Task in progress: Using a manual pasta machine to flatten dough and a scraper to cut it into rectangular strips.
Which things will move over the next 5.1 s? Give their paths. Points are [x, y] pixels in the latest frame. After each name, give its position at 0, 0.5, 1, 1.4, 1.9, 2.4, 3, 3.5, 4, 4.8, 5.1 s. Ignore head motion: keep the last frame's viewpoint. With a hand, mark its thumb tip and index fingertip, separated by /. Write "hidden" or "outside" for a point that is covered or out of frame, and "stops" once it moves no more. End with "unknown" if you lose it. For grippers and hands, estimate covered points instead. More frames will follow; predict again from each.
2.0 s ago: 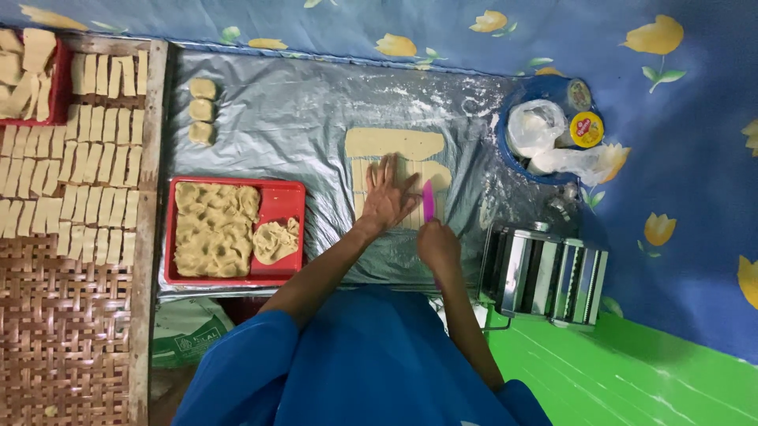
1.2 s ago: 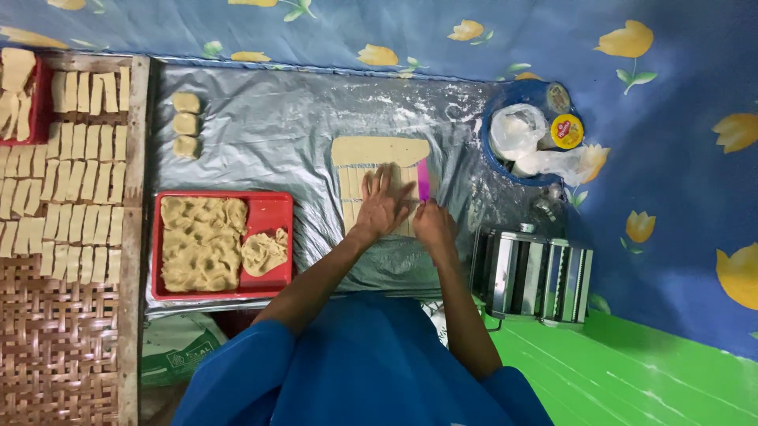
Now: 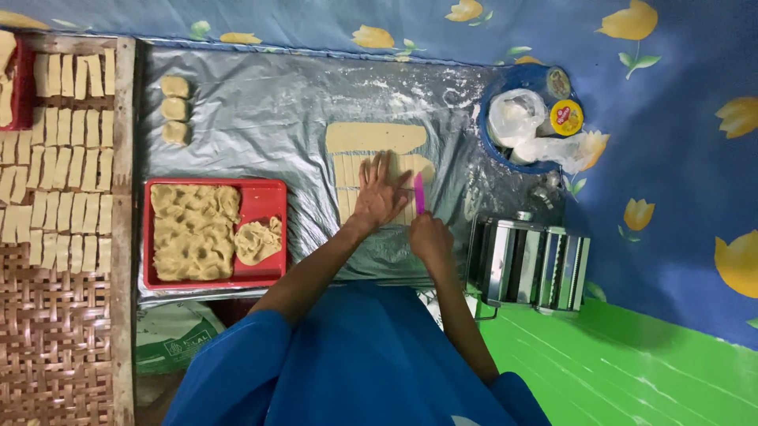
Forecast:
pink plastic scraper: [420, 206] [421, 207] [423, 184] [427, 181] [425, 185] [428, 209] [428, 196] [446, 171] [448, 147] [317, 233] [305, 224]
small dough offcut: [429, 169] [429, 169] [429, 169] [429, 169] [429, 169] [429, 169] [431, 166] [432, 163] [435, 155] [280, 262] [230, 243]
left hand: [406, 200]/[410, 175] [407, 199]/[410, 175] [408, 200]/[409, 176] [409, 200]/[410, 175] [408, 201]/[407, 175] [407, 197]/[397, 168] [380, 218]/[373, 189] [358, 237]/[358, 223] [347, 251]/[350, 240] [290, 267]/[290, 254] [243, 245]/[245, 238]
right hand: [417, 219]/[420, 230] [415, 223]/[420, 233] [418, 197]/[420, 205] [424, 191]/[423, 199] [418, 199]/[421, 205] [421, 223]/[426, 232] [423, 204]/[425, 214] [433, 178]/[439, 186] [441, 160]/[448, 165] [297, 251]/[308, 261] [296, 230]/[294, 246]

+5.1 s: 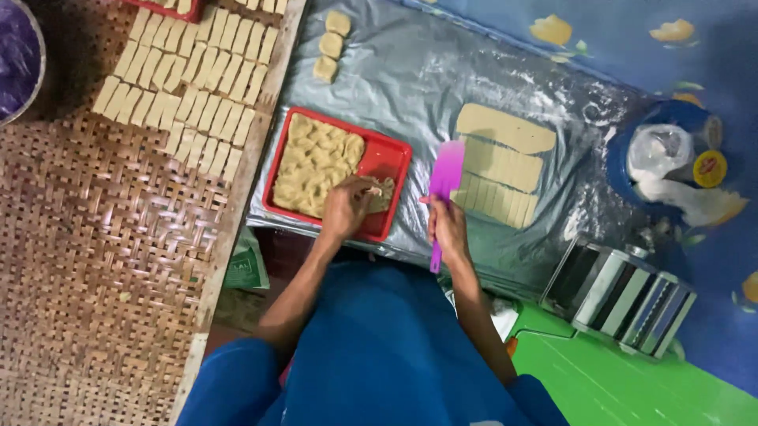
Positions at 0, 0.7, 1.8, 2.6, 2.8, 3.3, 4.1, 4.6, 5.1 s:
pink plastic scraper: [442, 194] [455, 174] [459, 139] [467, 233] [470, 243] [461, 230] [460, 205] [472, 153] [472, 140]
left hand: [375, 196]/[377, 190] [362, 181]/[359, 180] [365, 183]/[360, 186] [430, 149]/[437, 145] [428, 147]/[431, 146] [389, 190]/[390, 186] [367, 185]/[367, 188] [379, 176]/[377, 172] [446, 138]/[458, 125]
right hand: [432, 198]/[423, 212] [452, 177]/[454, 180] [457, 143]/[457, 150] [467, 238]/[455, 245] [470, 247]/[459, 256] [460, 229]/[449, 238] [458, 209]/[453, 217] [470, 158]/[468, 166] [470, 149]/[469, 156]

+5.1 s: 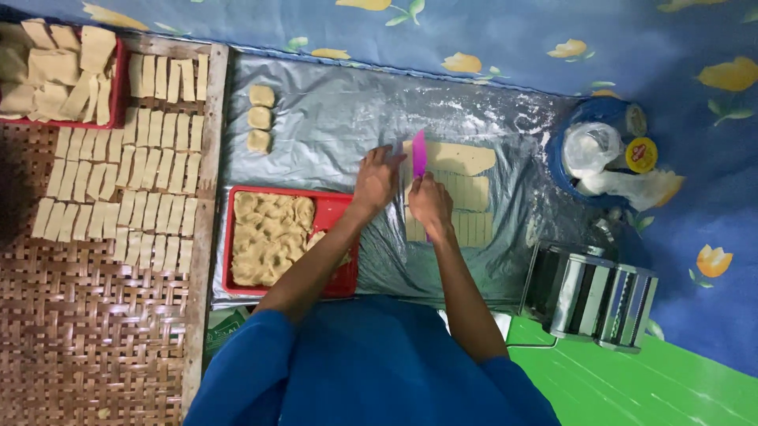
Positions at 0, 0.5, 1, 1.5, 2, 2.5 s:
pink plastic scraper: [419, 170] [419, 168] [420, 180] [421, 198] [418, 173] [433, 181]
left hand: [395, 173]/[404, 158] [404, 168]/[412, 145] [405, 170]/[412, 146] [403, 172]/[411, 147] [403, 171]/[403, 142] [411, 167]/[417, 138]
right hand: [419, 180]/[421, 185] [412, 182]/[421, 183] [413, 191]/[420, 197] [416, 206]/[419, 213] [406, 188]/[418, 185] [431, 190]/[433, 196]

